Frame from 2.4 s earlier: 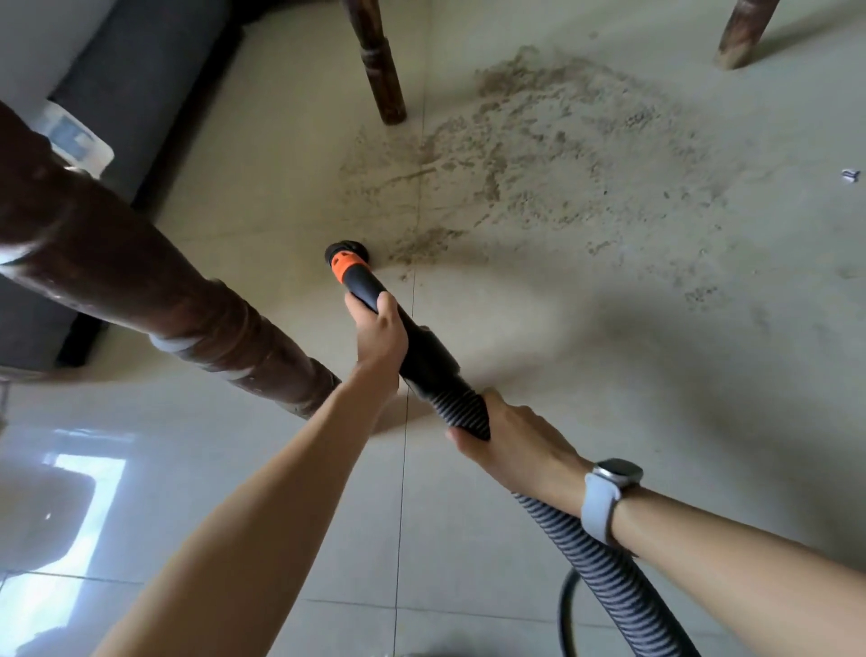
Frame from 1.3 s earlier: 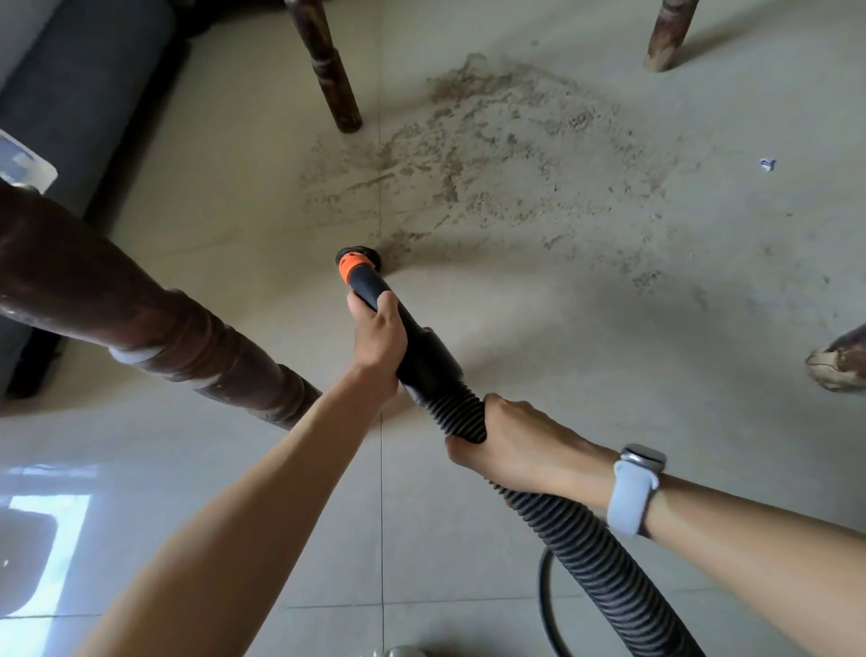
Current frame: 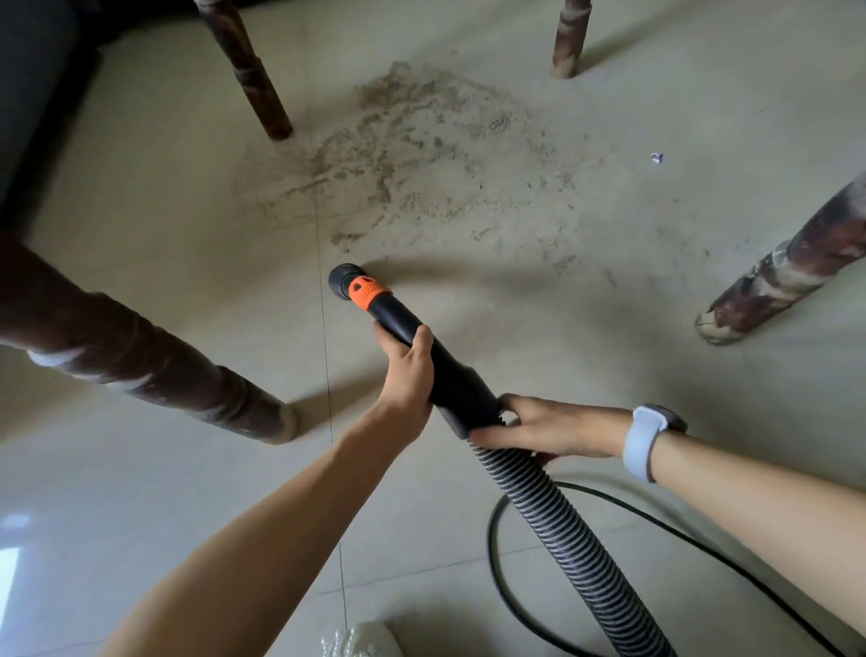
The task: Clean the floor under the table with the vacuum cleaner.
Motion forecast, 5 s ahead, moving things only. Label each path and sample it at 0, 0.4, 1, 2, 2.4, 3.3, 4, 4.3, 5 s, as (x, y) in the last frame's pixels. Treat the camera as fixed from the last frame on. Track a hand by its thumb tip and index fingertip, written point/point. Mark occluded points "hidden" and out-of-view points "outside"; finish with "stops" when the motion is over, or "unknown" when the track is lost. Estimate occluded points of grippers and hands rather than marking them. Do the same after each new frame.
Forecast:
black vacuum hose with orange-trimmed nozzle handle: (460, 393) (429, 361) (378, 304) (438, 319) (399, 286) (471, 351) (435, 263) (457, 280) (582, 356)
left hand: (430, 328)/(406, 311) (416, 307)/(394, 290) (357, 256)/(351, 247) (410, 272)/(401, 262) (377, 245)/(377, 243) (451, 292)/(449, 281) (424, 219)/(422, 219) (446, 232)/(441, 226) (566, 299)/(548, 287)
right hand: (463, 432)/(476, 433) (406, 386)/(431, 366) (365, 328)/(393, 307) (424, 351)/(452, 322) (394, 314)/(420, 289) (450, 377)/(486, 360) (423, 284)/(453, 272) (443, 301)/(472, 288) (568, 389)/(606, 369)

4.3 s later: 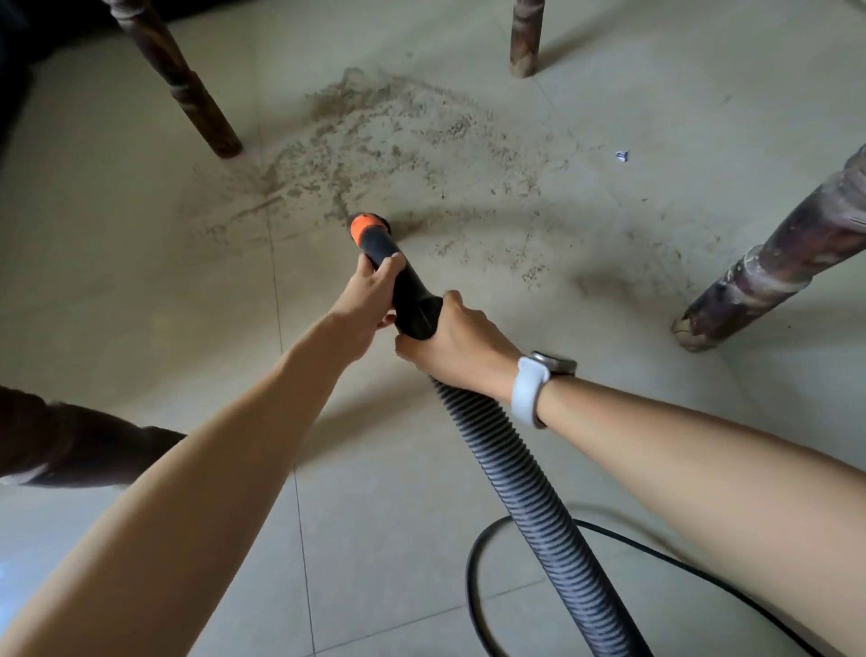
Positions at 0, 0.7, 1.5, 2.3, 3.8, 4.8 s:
black vacuum hose with orange-trimmed nozzle handle: (415, 309) (552, 390) (483, 321) (469, 354) (528, 360) (477, 452)
left hand: (400, 256)/(397, 248) (532, 326)/(514, 310) (467, 265)/(451, 253) (450, 295)/(439, 276) (516, 300)/(498, 290) (447, 368)/(446, 383)
right hand: (397, 337)/(431, 319) (536, 435)/(577, 407) (469, 349)/(500, 333) (449, 383)/(485, 365) (514, 390)/(540, 372) (461, 500)/(483, 475)

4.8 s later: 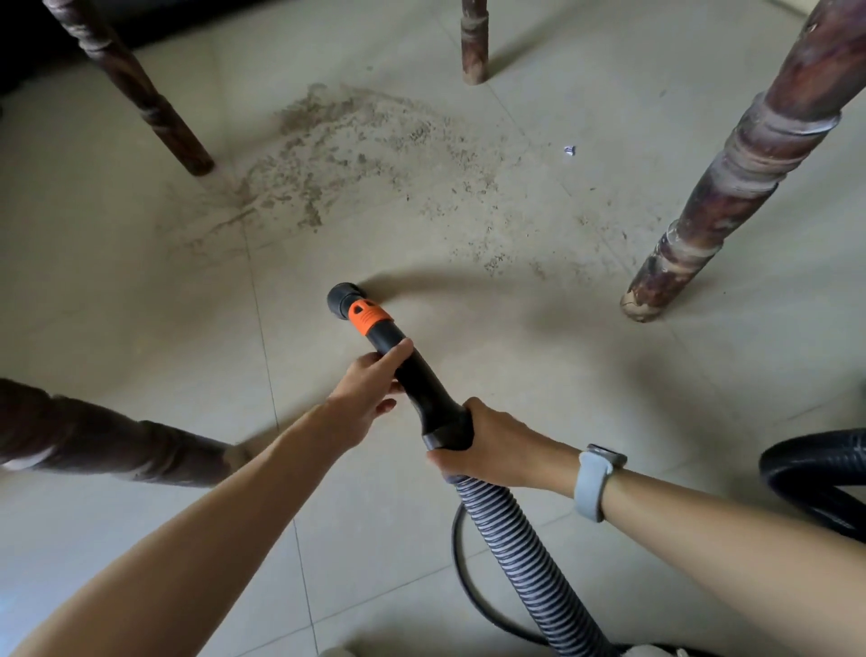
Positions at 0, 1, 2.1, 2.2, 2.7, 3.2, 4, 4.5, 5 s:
black vacuum hose with orange-trimmed nozzle handle: (441, 417) (600, 509) (525, 455) (519, 436) (552, 454) (603, 383) (567, 462) (617, 485) (757, 629)
left hand: (411, 346)/(411, 360) (586, 356)/(574, 367) (482, 320)/(486, 338) (481, 305)/(484, 322) (507, 310)/(511, 331) (531, 268)/(535, 290) (495, 322)/(497, 340) (493, 334)/(497, 345) (468, 384)/(453, 376)
right hand: (427, 458)/(449, 438) (560, 413)/(583, 425) (479, 376)/(500, 377) (477, 360)/(499, 361) (501, 369)/(522, 369) (543, 317)/(562, 304) (514, 393)/(530, 399) (528, 369)/(536, 361) (611, 490)/(622, 478)

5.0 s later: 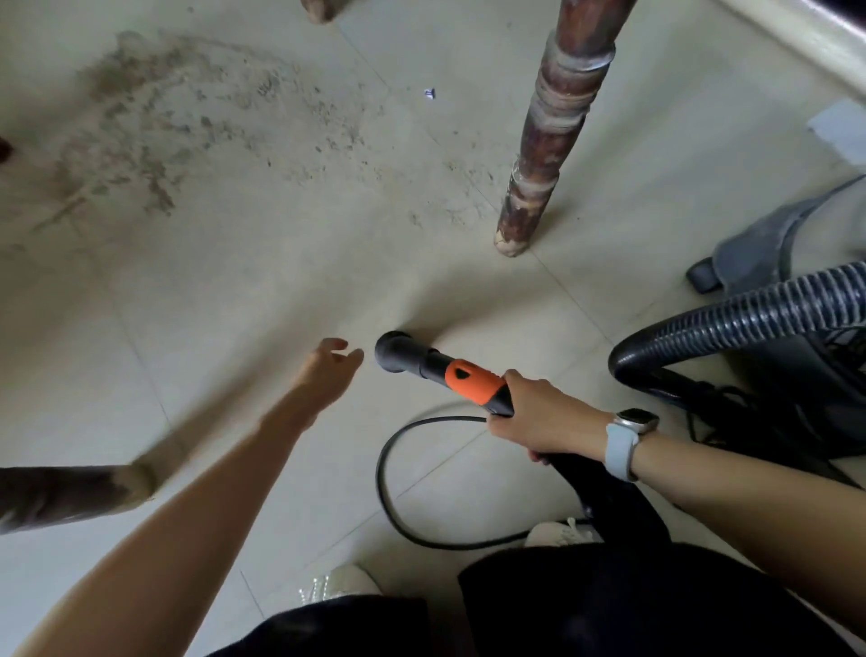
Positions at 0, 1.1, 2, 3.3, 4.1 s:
black vacuum hose with orange-trimmed nozzle handle: (602, 490) (604, 498) (562, 435) (553, 360) (536, 363)
left hand: (361, 349)/(348, 344) (365, 425)/(356, 379) (366, 408)/(359, 373) (377, 406)/(373, 367) (374, 406)/(373, 365)
right hand: (491, 414)/(500, 402) (491, 414)/(500, 404) (504, 327)/(515, 323) (521, 322)/(530, 321) (505, 326)/(511, 320)

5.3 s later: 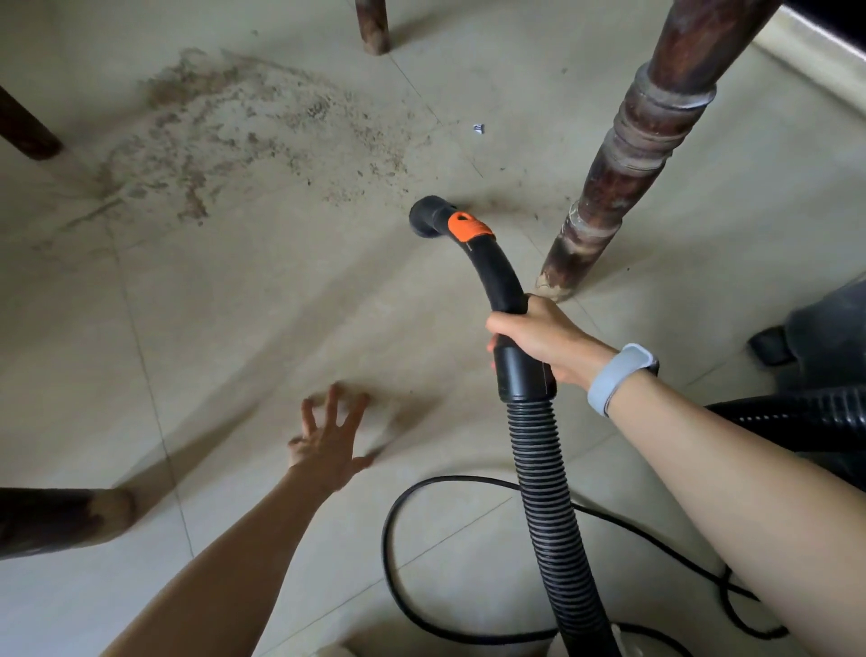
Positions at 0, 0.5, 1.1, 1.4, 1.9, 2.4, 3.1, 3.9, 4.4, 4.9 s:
black vacuum hose with orange-trimmed nozzle handle: (524, 368) (508, 338) (489, 294) (479, 272) (458, 243) (475, 272) (440, 248) (452, 308) (404, 264) (414, 255)
left hand: (376, 452)/(365, 391) (373, 461)/(365, 375) (372, 461)/(364, 367) stops
right hand: (486, 326)/(493, 321) (473, 298)/(479, 293) (460, 258)/(466, 256) (445, 242)/(451, 238) (426, 216)/(433, 214) (435, 243)/(442, 241) (405, 220)/(411, 221) (407, 278)/(415, 279) (369, 237)/(376, 236) (368, 233)/(376, 230)

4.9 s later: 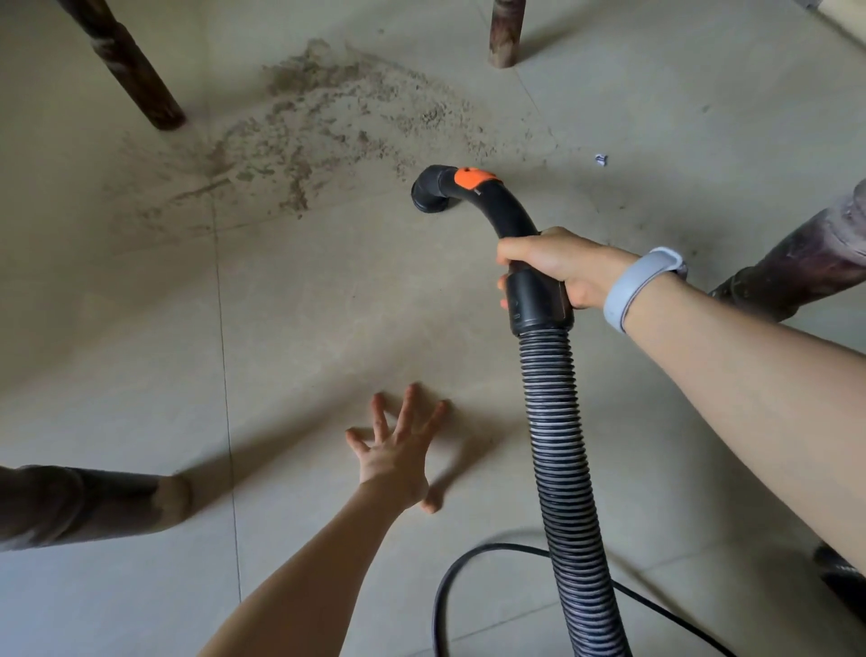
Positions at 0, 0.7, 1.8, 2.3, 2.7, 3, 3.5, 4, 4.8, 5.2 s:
black vacuum hose with orange-trimmed nozzle handle: (539, 298) (488, 322) (611, 316) (653, 432) (668, 608) (644, 568) outside outside outside outside
left hand: (435, 504)/(443, 399) (435, 506)/(444, 400) (432, 497)/(443, 401) (435, 482)/(438, 416) (441, 504)/(448, 445) (437, 523)/(437, 469) (411, 528)/(409, 472) (403, 523)/(411, 469) (409, 512)/(415, 463) (469, 516)/(471, 468)
right hand: (491, 265)/(500, 263) (443, 279)/(457, 275) (583, 266)/(596, 267) (624, 363)/(637, 365) (602, 523)/(620, 520) (582, 411)/(595, 410) (651, 557)/(660, 561) (653, 579)/(662, 577) (672, 602)/(681, 607) (716, 629)/(721, 621)

